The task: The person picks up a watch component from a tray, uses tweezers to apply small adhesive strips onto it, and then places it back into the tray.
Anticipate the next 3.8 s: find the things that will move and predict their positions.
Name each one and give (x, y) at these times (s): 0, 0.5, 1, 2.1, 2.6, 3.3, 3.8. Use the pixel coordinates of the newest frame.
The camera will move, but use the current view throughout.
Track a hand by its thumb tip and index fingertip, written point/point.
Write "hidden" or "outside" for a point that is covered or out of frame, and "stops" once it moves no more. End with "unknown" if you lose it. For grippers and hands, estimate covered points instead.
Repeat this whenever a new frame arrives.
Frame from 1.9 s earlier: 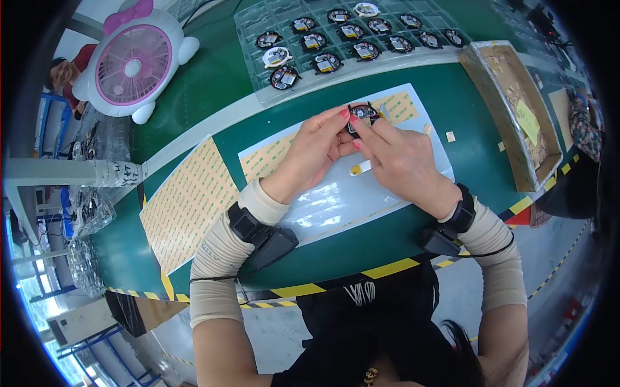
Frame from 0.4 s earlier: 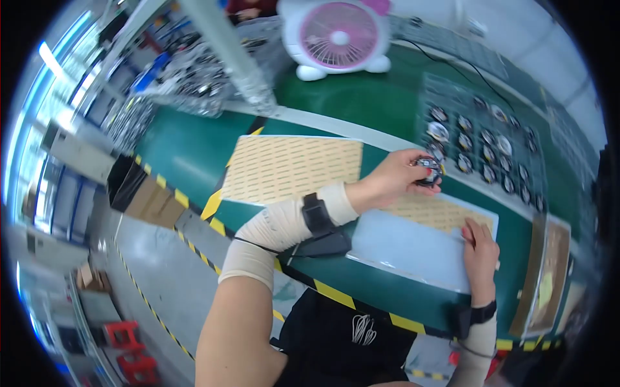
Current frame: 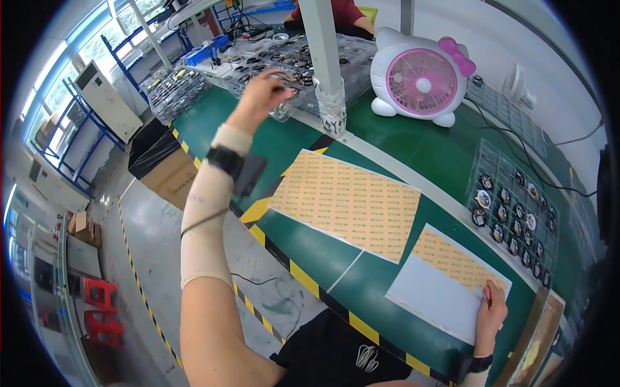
round black watch component: hidden (555, 214) (555, 214) (491, 271) (492, 274) (489, 277) (484, 274)
metal tweezers with yellow end: hidden (482, 300) (563, 228) (508, 287) (498, 290) (511, 295) (505, 295)
left hand: (283, 84)/(284, 75) (264, 69)/(263, 66) (235, 55)/(233, 45) (489, 273)/(498, 266) (489, 269)/(497, 268) (486, 269)/(494, 268) (483, 267)/(488, 266)
right hand: (488, 293)/(489, 283) (483, 292)/(485, 281) (560, 233)/(562, 233) (496, 280)/(497, 271) (492, 285)/(500, 274) (515, 292)/(514, 283) (500, 289)/(503, 281)

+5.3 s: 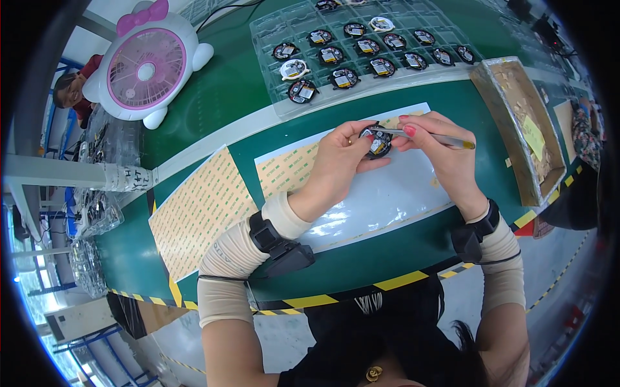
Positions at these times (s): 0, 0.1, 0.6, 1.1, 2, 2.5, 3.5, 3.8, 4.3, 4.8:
metal tweezers with yellow end: (424, 136) (420, 142) (417, 139) (415, 149) (414, 165) (393, 173) (425, 128) (425, 128) (426, 127) (420, 139)
right hand: (410, 132)/(401, 118) (407, 136)/(397, 123) (402, 138)/(394, 124) (401, 144)/(397, 129) (394, 156)/(388, 141) (388, 167)/(379, 156) (413, 117)/(402, 113) (413, 117)/(403, 114) (414, 117)/(402, 114) (406, 135)/(399, 124)

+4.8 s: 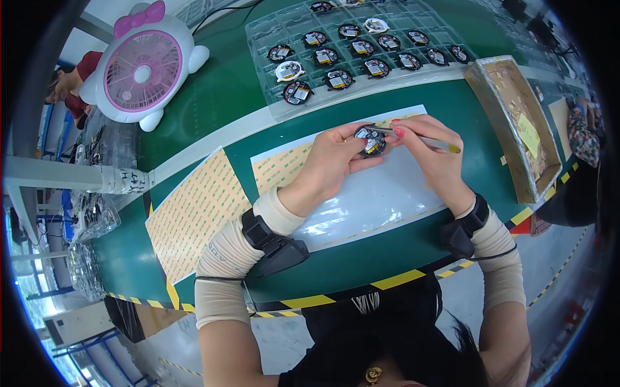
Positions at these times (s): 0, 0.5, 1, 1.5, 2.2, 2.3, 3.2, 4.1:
round black watch component: (370, 141) (367, 136) (363, 123) (367, 126) (383, 126) (382, 126) (375, 127) (372, 130)
metal tweezers with yellow end: (415, 137) (391, 172) (414, 143) (425, 149) (387, 173) (385, 173) (382, 177) (375, 177)
left hand: (366, 137)/(377, 127) (363, 136)/(370, 124) (356, 127)/(366, 108) (357, 124)/(369, 107) (364, 130)/(377, 109) (365, 132)/(376, 111) (357, 125)/(369, 114) (354, 124)/(364, 117)
right hand: (401, 134)/(394, 123) (389, 167)/(379, 158) (401, 148)/(401, 131) (403, 149)/(397, 131) (386, 150)/(379, 127) (385, 151)/(378, 127) (379, 156)/(371, 132) (376, 158)/(368, 136)

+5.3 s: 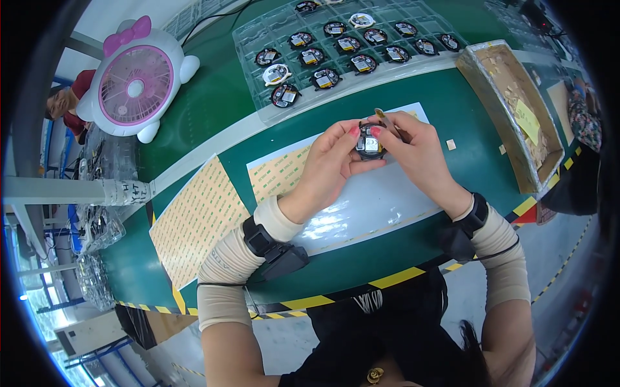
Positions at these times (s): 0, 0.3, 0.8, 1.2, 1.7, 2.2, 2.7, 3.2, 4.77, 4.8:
round black watch component: (370, 141) (369, 141) (370, 142) (371, 145) (374, 146) (372, 147) (375, 146) (365, 130) (386, 13) (386, 13)
metal tweezers with yellow end: (390, 127) (390, 128) (389, 124) (391, 125) (389, 125) (388, 126) (389, 125) (412, 105) hidden hidden
left hand: (355, 130)/(368, 123) (356, 132)/(369, 122) (357, 137)/(368, 124) (359, 140)/(369, 126) (360, 140)/(370, 130) (358, 140)/(368, 129) (359, 140)/(368, 129) (355, 132)/(362, 119) (373, 159)/(381, 131) (374, 159)/(382, 131)
right hand: (378, 132)/(372, 119) (378, 133)/(371, 121) (375, 137)/(370, 128) (374, 139)/(376, 137) (374, 140)/(373, 137) (373, 141)/(371, 139) (372, 140)/(373, 140) (385, 117)/(381, 109) (390, 1)/outside outside

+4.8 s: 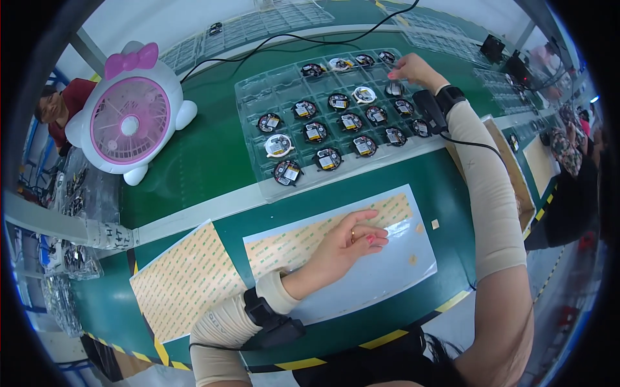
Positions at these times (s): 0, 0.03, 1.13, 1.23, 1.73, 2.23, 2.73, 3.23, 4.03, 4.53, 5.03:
round black watch component: (387, 58) (387, 58) (353, 179) (351, 180) (356, 191) (357, 194) (320, 206) (310, 201) (356, 195) stops
metal tweezers with yellow end: hidden hidden (409, 185) (432, 195) (403, 214) (402, 227) (369, 265) (365, 265) (387, 249) (390, 249) (391, 244)
left hand: (368, 239)/(377, 212) (369, 239)/(377, 213) (337, 188)/(362, 181) (334, 189)/(361, 186) (338, 192)/(368, 193) (338, 192)/(370, 196) (336, 201)/(360, 205) (333, 198)/(358, 202) (339, 193)/(368, 199) (340, 194)/(369, 200) unknown
right hand: (391, 72)/(395, 68) (394, 67)/(399, 64) (388, 187)/(381, 174) (424, 174)/(410, 170) (401, 207)/(387, 202) (396, 223)/(385, 210) (368, 259)/(359, 250) (362, 259)/(353, 250) (377, 247)/(370, 239) (382, 244)/(378, 233) (383, 241)/(378, 230)

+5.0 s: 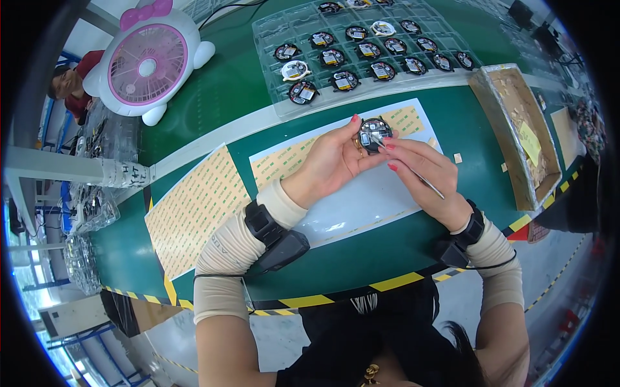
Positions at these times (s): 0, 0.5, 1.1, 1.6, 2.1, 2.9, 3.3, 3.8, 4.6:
metal tweezers with yellow end: (407, 166) (391, 187) (398, 181) (403, 177) (396, 183) (401, 183) (390, 193) (413, 172) (411, 174)
right hand: (399, 163)/(392, 147) (392, 176)/(380, 168) (388, 177)/(383, 164) (393, 173)/(388, 159) (392, 179)/(382, 166) (394, 179)/(385, 164) (394, 187)/(379, 174) (401, 169)/(395, 155) (401, 168)/(392, 155)

